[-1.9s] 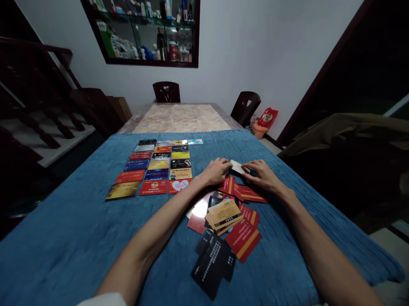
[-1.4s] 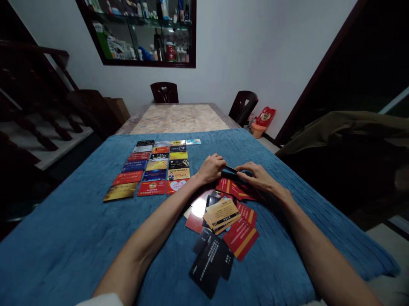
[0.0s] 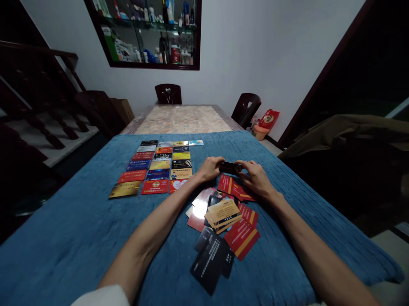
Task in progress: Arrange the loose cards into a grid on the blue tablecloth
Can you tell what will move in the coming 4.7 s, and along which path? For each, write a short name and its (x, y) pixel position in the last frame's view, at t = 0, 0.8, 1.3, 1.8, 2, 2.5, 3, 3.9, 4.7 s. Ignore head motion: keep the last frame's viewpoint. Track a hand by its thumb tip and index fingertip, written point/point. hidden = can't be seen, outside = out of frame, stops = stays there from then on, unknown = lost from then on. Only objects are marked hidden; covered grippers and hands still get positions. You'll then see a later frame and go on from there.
black card with gold print: (230, 167) (226, 164) (216, 164) (195, 161) (189, 159) (182, 160) (180, 163) stops
left hand: (217, 166)/(226, 163) (213, 164)/(222, 160) (202, 166)/(210, 155) (186, 166)/(193, 153) (181, 166)/(187, 153) (174, 167)/(178, 158) (173, 168)/(176, 163) (176, 168)/(177, 166) (176, 167)/(180, 167)
right hand: (241, 172)/(234, 164) (234, 171)/(232, 160) (224, 171)/(223, 158) (206, 168)/(203, 155) (200, 166)/(196, 154) (191, 167)/(188, 157) (190, 168)/(188, 161) (190, 167)/(187, 164) (191, 163)/(188, 160)

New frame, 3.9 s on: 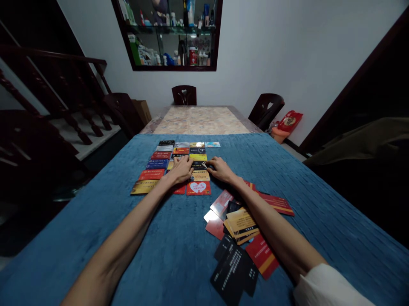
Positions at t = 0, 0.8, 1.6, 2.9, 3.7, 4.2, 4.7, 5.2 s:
glossy red card: (222, 203) (222, 203) (222, 203) (222, 196) (231, 187) (231, 189) stops
left hand: (192, 168)/(193, 166) (193, 167)/(196, 168) (198, 167)/(200, 168) (222, 189)/(214, 195) (225, 188)/(224, 189) (224, 193)/(225, 192) (225, 196)/(220, 192) (224, 196)/(220, 189)
right hand: (207, 168)/(203, 165) (208, 164)/(205, 161) (213, 161)/(205, 161) (226, 185)/(226, 189) (236, 184)/(232, 184) (233, 195)/(230, 188) (230, 197)/(226, 184) (230, 195)/(228, 185)

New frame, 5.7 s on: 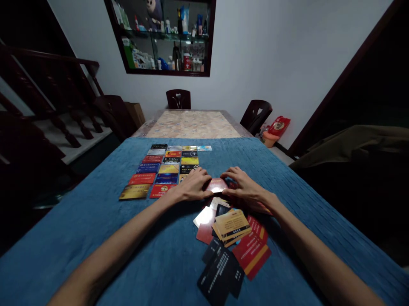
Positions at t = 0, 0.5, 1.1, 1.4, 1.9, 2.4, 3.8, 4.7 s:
glossy red card: (217, 184) (212, 166) (208, 154) stops
tan card with black stripe: (233, 224) (233, 224) (233, 224) (233, 224) (233, 224) (233, 224) (233, 224) (227, 205)
left hand: (214, 193)/(210, 186) (207, 171)/(205, 168) (203, 158)/(203, 156) (203, 158)/(203, 156) (203, 157)/(203, 156) (203, 157)/(203, 156) (232, 231)/(230, 212) (220, 203)/(218, 202)
right hand: (221, 192)/(218, 180) (216, 172)/(215, 162) (212, 159)/(211, 153) (211, 158)/(210, 152) (211, 157)/(210, 153) (210, 157)/(210, 154) (226, 188)/(221, 186) (232, 213)/(228, 207)

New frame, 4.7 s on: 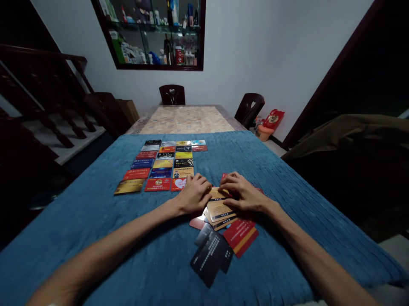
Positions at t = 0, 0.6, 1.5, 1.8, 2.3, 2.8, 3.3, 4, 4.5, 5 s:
tan card with black stripe: (218, 195) (215, 192) (212, 180) (212, 179) (210, 178) (208, 176) (204, 173) (183, 169) stops
left hand: (212, 193)/(210, 192) (211, 200)/(208, 196) (201, 181)/(205, 184) (197, 181)/(205, 182) (198, 179)/(206, 176) (195, 176)/(203, 172) (193, 173)/(198, 165) (177, 173)/(182, 162) (177, 175)/(180, 170) (177, 177)/(179, 174)
right hand: (223, 202)/(220, 196) (220, 196)/(217, 193) (221, 181)/(217, 180) (221, 180)/(216, 174) (221, 179)/(216, 170) (219, 180)/(215, 169) (215, 178)/(211, 164) (193, 172)/(190, 160) (193, 175)/(190, 169) (193, 177)/(190, 172)

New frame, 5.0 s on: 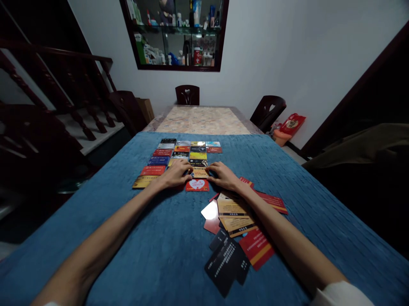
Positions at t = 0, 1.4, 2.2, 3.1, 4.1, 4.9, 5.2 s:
red card with gold stripe: hidden hidden hidden (246, 187) (244, 180) (239, 176) (239, 177)
left hand: (192, 177)/(193, 173) (191, 176)/(193, 175) (203, 178)/(204, 179) (251, 195)/(241, 188) (239, 183)/(241, 183) (227, 175)/(236, 173) (228, 175)/(236, 174)
right hand: (207, 178)/(204, 172) (207, 177)/(204, 174) (228, 172)/(224, 173) (256, 189)/(239, 180) (249, 179)/(242, 177) (251, 178)/(243, 171) (250, 178)/(243, 171)

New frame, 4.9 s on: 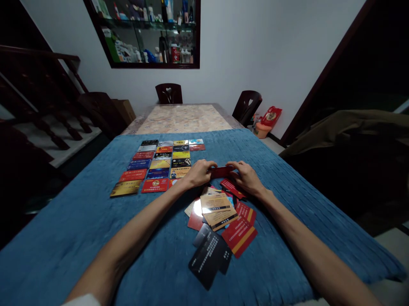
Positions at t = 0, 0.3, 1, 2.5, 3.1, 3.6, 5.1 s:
red card with gold stripe: (221, 172) (221, 172) (220, 167) (203, 172) (164, 176) (136, 176) (134, 179)
left hand: (209, 172)/(218, 169) (210, 172)/(217, 170) (207, 168)/(216, 164) (190, 179)/(198, 165) (150, 182)/(160, 167) (126, 182)/(133, 168) (123, 179)/(128, 175)
right hand: (232, 172)/(224, 166) (232, 173)/(225, 167) (228, 173)/(225, 162) (210, 178)/(208, 166) (172, 182)/(171, 168) (144, 181)/(146, 170) (146, 182)/(145, 179)

